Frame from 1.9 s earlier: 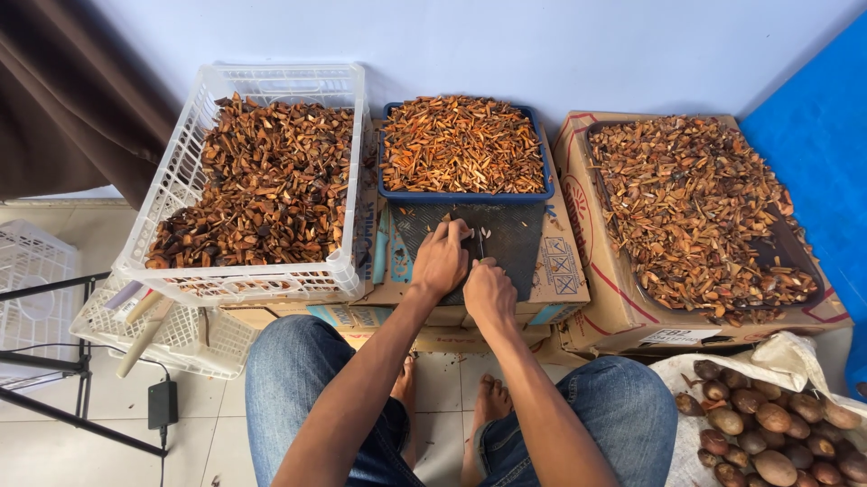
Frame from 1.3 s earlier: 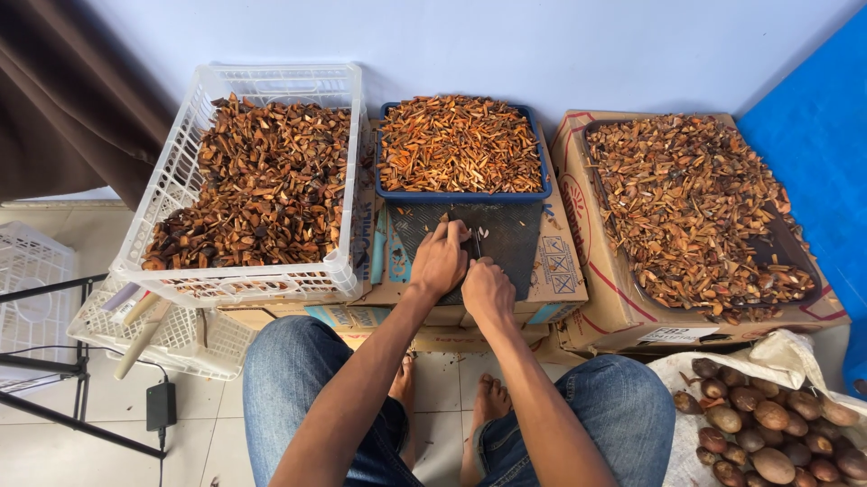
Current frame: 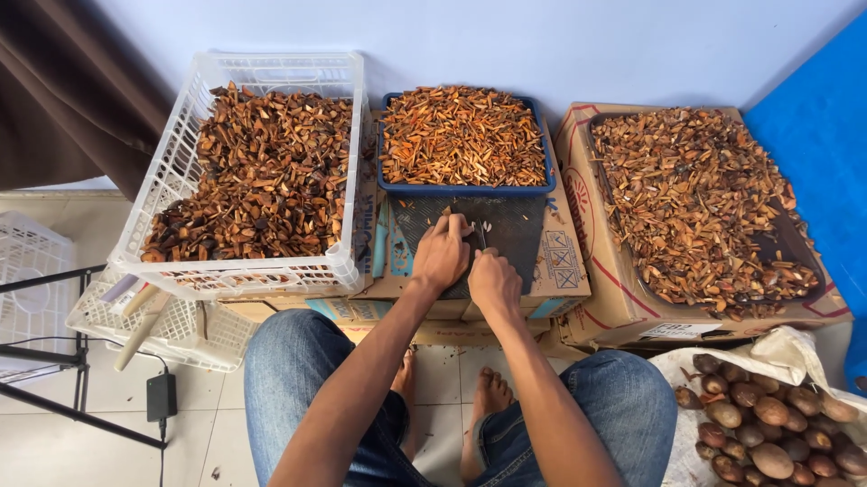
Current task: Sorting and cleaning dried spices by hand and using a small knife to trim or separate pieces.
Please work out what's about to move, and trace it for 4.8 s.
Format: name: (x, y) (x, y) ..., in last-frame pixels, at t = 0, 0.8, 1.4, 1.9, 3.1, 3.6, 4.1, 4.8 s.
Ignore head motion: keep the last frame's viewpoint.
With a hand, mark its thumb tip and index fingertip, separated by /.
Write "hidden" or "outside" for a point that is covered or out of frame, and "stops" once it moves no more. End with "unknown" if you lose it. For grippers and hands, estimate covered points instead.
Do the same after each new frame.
small knife with green handle: (484, 241) (483, 242) (484, 241) (483, 241) (479, 240) (497, 241) (477, 247) (504, 215)
small dried spice piece: (471, 227) (474, 228) (475, 226) (475, 226) (473, 228) (476, 226) (493, 229) (493, 229)
left hand: (464, 246)/(462, 229) (466, 246)/(464, 229) (466, 247)/(467, 225) (467, 246)/(465, 227) (462, 248)/(461, 228) (457, 244)/(457, 225) (427, 214)/(420, 201) (451, 228)/(444, 209)
right hand: (480, 252)/(488, 266) (477, 255)/(486, 268) (479, 255)/(487, 268) (478, 256)/(485, 268) (478, 259)/(489, 262) (499, 253)/(504, 272) (482, 260)/(488, 270) (507, 230)/(504, 249)

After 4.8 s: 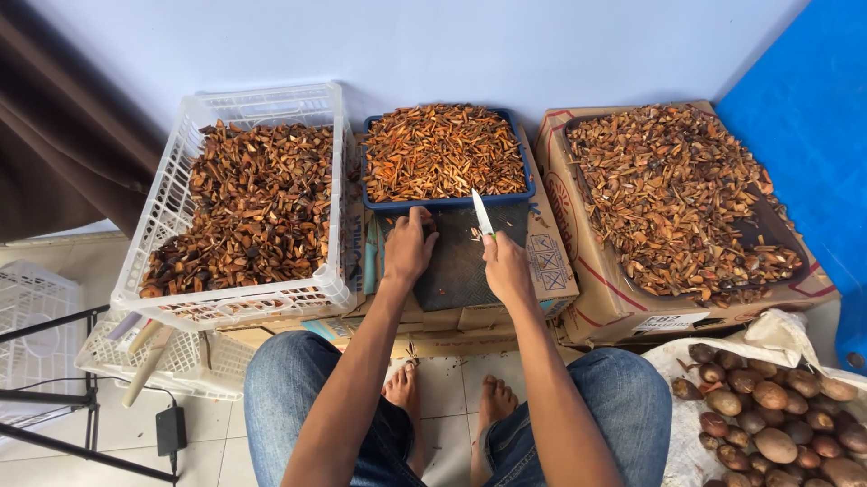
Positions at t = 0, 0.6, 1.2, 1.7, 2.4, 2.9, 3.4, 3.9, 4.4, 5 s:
small knife with green handle: (484, 221) (471, 234) (464, 245) stops
right hand: (488, 234)/(487, 253) (474, 251)/(478, 266) (471, 260)/(476, 271) (470, 262)/(478, 273) (469, 265)/(477, 277) (468, 264)/(476, 278) (460, 268)/(468, 280) stops

